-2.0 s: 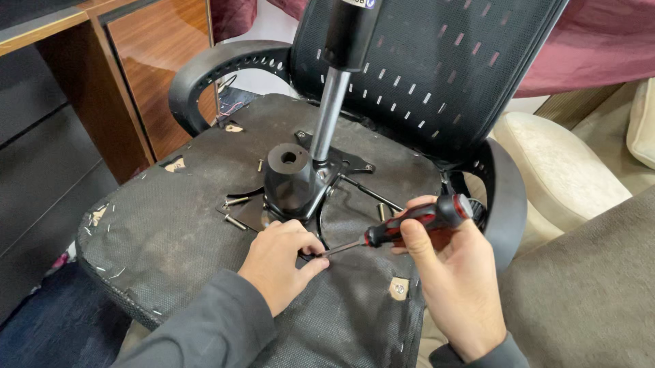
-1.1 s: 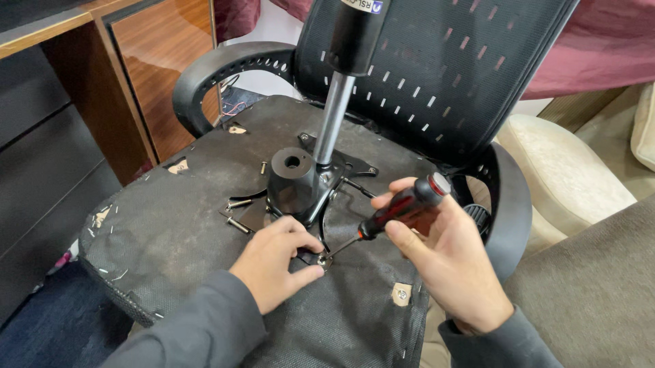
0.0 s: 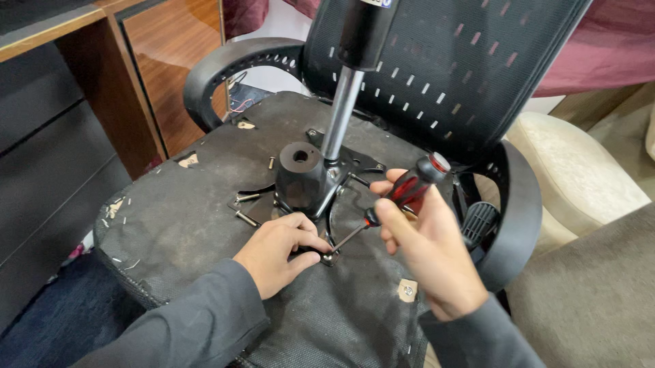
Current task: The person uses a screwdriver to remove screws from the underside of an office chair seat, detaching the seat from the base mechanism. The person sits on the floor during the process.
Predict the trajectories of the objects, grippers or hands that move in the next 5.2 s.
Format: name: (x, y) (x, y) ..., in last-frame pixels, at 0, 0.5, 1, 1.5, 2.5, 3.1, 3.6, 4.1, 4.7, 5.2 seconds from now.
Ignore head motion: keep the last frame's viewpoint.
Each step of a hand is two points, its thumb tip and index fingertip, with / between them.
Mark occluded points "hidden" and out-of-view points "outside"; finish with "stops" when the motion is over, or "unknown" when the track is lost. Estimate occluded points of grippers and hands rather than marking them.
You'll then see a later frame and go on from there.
red and black screwdriver: (394, 202) (386, 197) (393, 212) (403, 210) (394, 217) (397, 222) (395, 213) (382, 213) (395, 208) (388, 207)
right hand: (379, 201)/(387, 176) (373, 215)/(378, 187) (363, 220)/(391, 210) (383, 212)/(403, 200) (380, 234)/(388, 209) (371, 226)/(395, 208) (375, 221)/(391, 184) (369, 235)/(382, 214) (372, 217)/(384, 181) (372, 220)/(380, 196)

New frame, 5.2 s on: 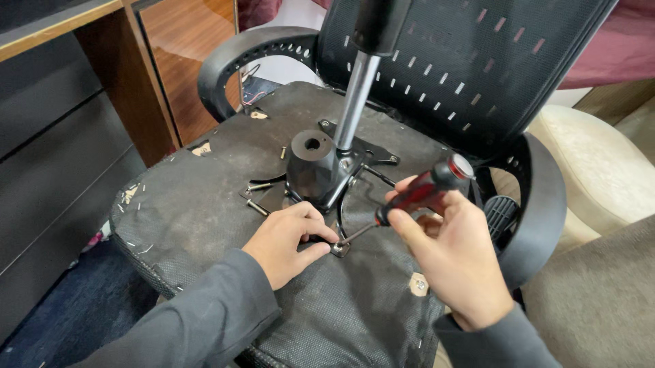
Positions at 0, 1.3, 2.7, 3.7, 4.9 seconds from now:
red and black screwdriver: (405, 201) (414, 205) (414, 197) (424, 209) (403, 198)
right hand: (389, 214)/(397, 190) (396, 213)/(394, 177) (402, 202)/(408, 165) (404, 209)/(421, 172) (396, 209)/(395, 181)

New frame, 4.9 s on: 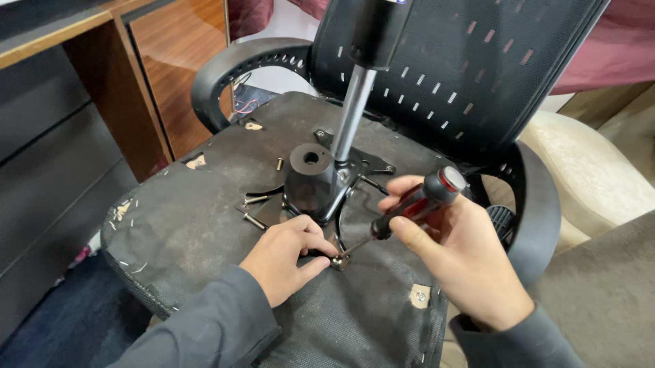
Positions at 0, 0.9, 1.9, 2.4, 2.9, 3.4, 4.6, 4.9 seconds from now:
red and black screwdriver: (402, 213) (418, 212) (420, 227) (419, 221) (412, 221) (418, 216) (413, 216) (415, 220)
right hand: (396, 224)/(393, 195) (402, 218)/(416, 190) (409, 229)/(416, 209) (406, 227)/(420, 203) (401, 233)/(411, 202) (410, 223)/(428, 206) (395, 224)/(410, 194) (395, 226)/(410, 192)

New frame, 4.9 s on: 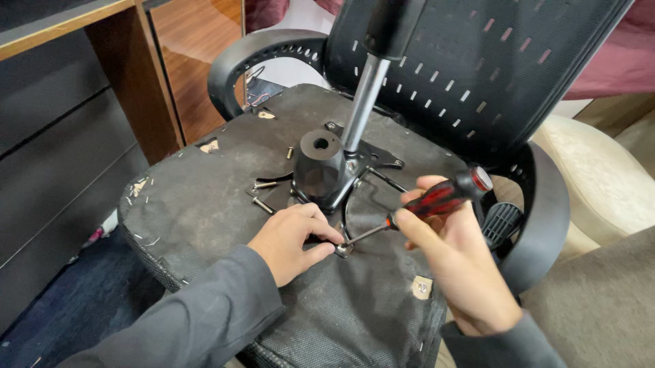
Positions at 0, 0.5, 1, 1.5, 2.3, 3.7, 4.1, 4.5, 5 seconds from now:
red and black screwdriver: (420, 208) (417, 218) (417, 222) (412, 223) (419, 222) (414, 212) (425, 211) (421, 214) (415, 214)
right hand: (400, 212)/(416, 181) (404, 221)/(418, 207) (386, 223)/(411, 207) (388, 232)/(417, 215) (391, 227)/(408, 220) (392, 209)/(407, 204) (407, 206)/(427, 202) (407, 217)/(428, 189) (394, 226)/(407, 204)

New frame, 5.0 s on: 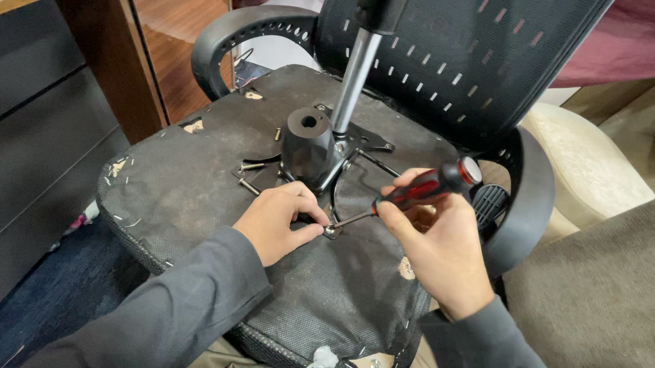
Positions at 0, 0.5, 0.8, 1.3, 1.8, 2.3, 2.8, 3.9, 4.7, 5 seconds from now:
red and black screwdriver: (405, 197) (413, 200) (424, 206) (452, 222) (436, 267) (445, 256) (458, 243) (282, 302) stops
black mesh office chair: (338, 138) (338, 138) (338, 138) (338, 138) (338, 138) (343, 139) (340, 140) (292, 132) (295, 138) (302, 138)
left hand: (320, 232)/(323, 224) (321, 231)/(324, 224) (321, 233)/(329, 220) (324, 233)/(329, 230) (301, 208)/(306, 200) (290, 220)/(294, 213) (313, 242)/(314, 236) (242, 202)/(256, 182) (253, 206)/(266, 185) (255, 204)/(268, 184)
right hand: (385, 210)/(398, 188) (393, 189)/(416, 184) (422, 191)/(423, 189) (441, 190)/(446, 197) (405, 269)/(428, 270) (419, 264)/(434, 244) (442, 255)/(451, 233) (243, 308)/(260, 252) stops

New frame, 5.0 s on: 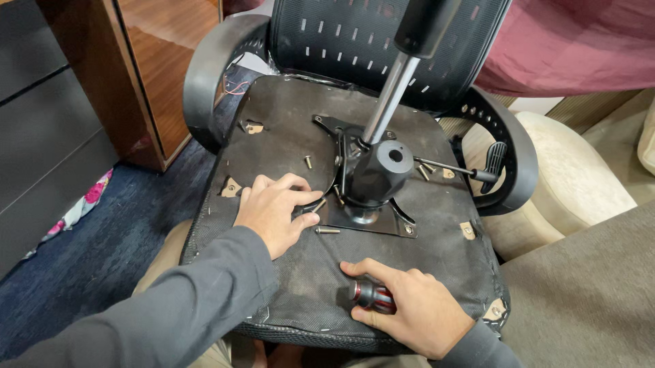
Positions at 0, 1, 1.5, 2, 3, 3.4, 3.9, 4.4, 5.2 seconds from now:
red and black screwdriver: (391, 302) (380, 238) (373, 238) (387, 243) (411, 176) (397, 183) (386, 179) (382, 182) (375, 187)
silver screw: (319, 205) (321, 204) (323, 202) (312, 200) (319, 214) (317, 215) (317, 215) (313, 216) (312, 218)
long silver screw: (327, 230) (327, 230) (331, 229) (342, 231) (371, 238) stops
left hand: (314, 219)/(320, 197) (314, 219)/(312, 213) (312, 222)/(317, 213) (308, 197)/(306, 198) (316, 211)/(318, 207) (314, 215)/(314, 208) (314, 216)/(314, 207) (303, 209)/(312, 203) (306, 209)/(314, 203)
right hand: (355, 315)/(344, 266) (353, 244)/(369, 222) (344, 241)/(358, 216) (365, 241)/(377, 229) (429, 159)/(429, 150) (409, 170)/(406, 167) (388, 180)/(399, 160) (373, 185)/(392, 166) (357, 187)/(372, 170)

